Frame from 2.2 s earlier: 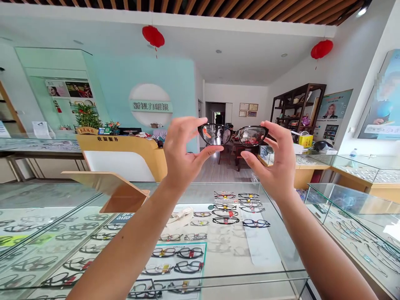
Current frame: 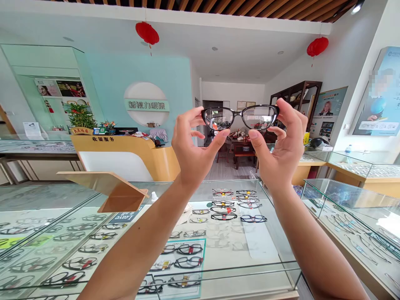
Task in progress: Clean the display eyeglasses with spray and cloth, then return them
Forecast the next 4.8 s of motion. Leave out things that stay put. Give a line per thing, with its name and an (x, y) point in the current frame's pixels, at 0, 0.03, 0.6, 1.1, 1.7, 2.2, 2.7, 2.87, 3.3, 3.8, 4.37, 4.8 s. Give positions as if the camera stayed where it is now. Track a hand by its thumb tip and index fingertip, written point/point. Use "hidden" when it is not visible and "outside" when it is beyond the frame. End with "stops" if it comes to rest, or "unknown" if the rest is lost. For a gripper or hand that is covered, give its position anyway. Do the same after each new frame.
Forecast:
black thick-framed eyeglasses: (239, 118) (239, 118) (232, 128) (224, 157) (223, 168) (217, 187) (217, 191) (217, 190) (218, 191) (218, 195) (218, 199) (218, 196)
left hand: (229, 136)/(203, 107) (229, 136)/(202, 107) (231, 144)/(201, 113) (219, 163)/(202, 146) (222, 174)/(206, 161) (213, 194)/(203, 184) (214, 197)/(206, 186) (214, 197)/(206, 187) (214, 198)/(207, 187) (217, 202)/(214, 189) (217, 206)/(217, 192) (217, 203)/(213, 189)
right hand: (254, 133)/(280, 97) (254, 133)/(279, 99) (247, 141)/(262, 115) (232, 160)/(245, 141) (232, 174)/(239, 161) (225, 193)/(229, 181) (233, 187)/(233, 186) (233, 186)/(233, 186) (232, 187)/(232, 186) (225, 197)/(224, 197) (222, 202)/(222, 205) (222, 199)/(223, 203)

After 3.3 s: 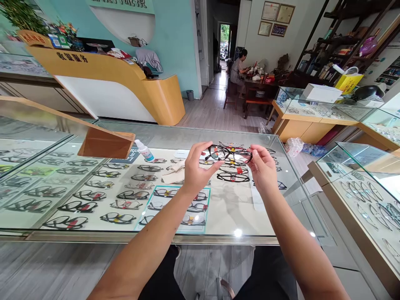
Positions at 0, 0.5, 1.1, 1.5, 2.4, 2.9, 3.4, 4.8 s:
black thick-framed eyeglasses: (230, 154) (231, 161) (231, 167) (232, 162) (241, 153) (279, 168) (278, 173) (270, 177)
thin-framed eyeglasses: (270, 170) (270, 170) (270, 170) (270, 170) (270, 170) hidden hidden (258, 167)
left hand: (222, 161)/(212, 143) (226, 168)/(224, 149) (225, 173)/(227, 154) (226, 170)/(221, 148) (234, 156)/(231, 156) (268, 170)/(267, 170) (267, 173)/(267, 173) (247, 167)/(244, 167)
right hand: (253, 150)/(251, 147) (240, 163)/(238, 163) (236, 170)/(233, 172) (235, 167)/(234, 169) (238, 171)/(238, 170) (219, 181)/(223, 178) (214, 188)/(215, 184) unknown

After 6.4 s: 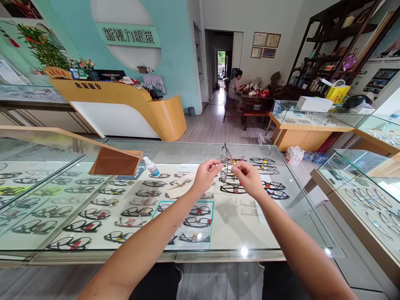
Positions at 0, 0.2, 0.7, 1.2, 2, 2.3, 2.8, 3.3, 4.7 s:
thin-framed eyeglasses: (227, 161) (231, 162) (233, 164) (234, 146) (231, 165) (235, 165) (241, 161) (248, 155) (228, 169)
small white spray bottle with blue label: (152, 167) (152, 167) (152, 167) (152, 167) (152, 167) (149, 167) (144, 167) (203, 151) (214, 172)
left hand: (224, 164)/(221, 168) (222, 166)/(220, 169) (227, 170)/(224, 173) (218, 161)/(216, 165) (218, 163)/(219, 164) (152, 147)/(139, 140) (156, 163)/(146, 162) (207, 150)/(201, 150) (216, 162)/(215, 178)
right hand: (233, 168)/(234, 173) (247, 158)/(246, 160) (232, 170)/(235, 162) (243, 169)/(250, 155) (227, 176)/(226, 173) (228, 174)/(228, 172) (239, 166)/(233, 163) (245, 161)/(238, 158) (225, 178)/(216, 189)

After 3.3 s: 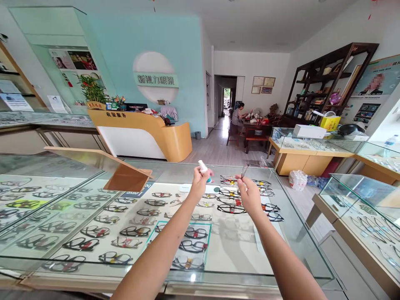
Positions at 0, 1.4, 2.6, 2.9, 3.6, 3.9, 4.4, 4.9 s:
thin-framed eyeglasses: (242, 175) (224, 186) (236, 182) stops
small white spray bottle with blue label: (205, 171) (212, 189) (200, 178) (172, 174) (175, 178) stops
beige cleaning cloth: (182, 202) (182, 202) (182, 202) (182, 202) (182, 202) (188, 197) (191, 202) (199, 184)
left hand: (208, 170)/(203, 170) (215, 180)/(214, 195) (201, 172)/(204, 182) (179, 178)/(176, 173) (178, 179)/(170, 171) (191, 187)/(194, 184) (191, 192)/(191, 191) (203, 172)/(200, 174)
right hand: (239, 180)/(234, 178) (221, 193)/(213, 204) (235, 181)/(225, 185) stops

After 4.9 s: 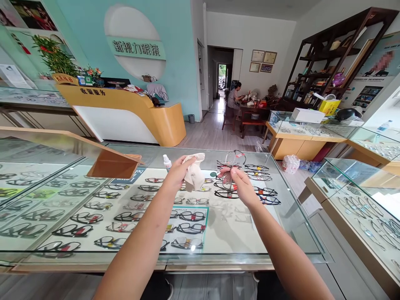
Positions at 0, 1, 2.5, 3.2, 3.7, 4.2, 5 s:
thin-framed eyeglasses: (233, 168) (221, 175) (219, 182) (217, 184) (220, 178) (220, 179) (219, 185)
beige cleaning cloth: (194, 171) (216, 169) (217, 175) (214, 176) (216, 173) stops
left hand: (197, 158)/(195, 160) (210, 164)/(204, 173) (216, 172)/(219, 176) (217, 168)/(216, 175) (220, 175)/(220, 170) (216, 169)/(217, 171) (216, 167)/(216, 175)
right hand: (232, 169)/(220, 173) (222, 175)/(211, 183) (219, 183)/(210, 195) (215, 185)/(206, 196) (221, 179)/(214, 188) (221, 179)/(215, 187) (216, 182)/(211, 191)

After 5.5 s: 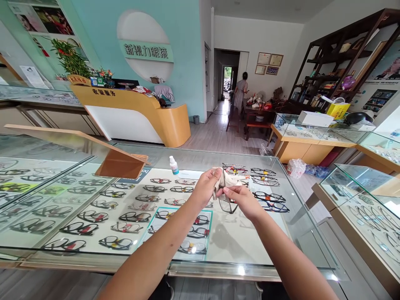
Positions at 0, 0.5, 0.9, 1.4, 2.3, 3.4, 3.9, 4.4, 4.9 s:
thin-framed eyeglasses: (226, 191) (226, 189) (225, 188) (228, 183) (229, 183) (231, 183) (231, 183) (232, 183) (247, 171)
left hand: (223, 169)/(223, 178) (224, 169)/(224, 178) (223, 169)/(220, 179) (228, 176)/(225, 177) (226, 173)/(225, 177) (232, 181)/(229, 174) (232, 180)/(229, 175) (233, 178)/(228, 174) (225, 168)/(230, 172)
right hand: (224, 187)/(218, 196) (226, 186)/(220, 195) (227, 185)/(221, 195) (230, 182)/(224, 193) (230, 182)/(224, 193) (232, 183)/(225, 192) (232, 182)/(226, 192) (232, 182)/(226, 192) (250, 169)/(240, 176)

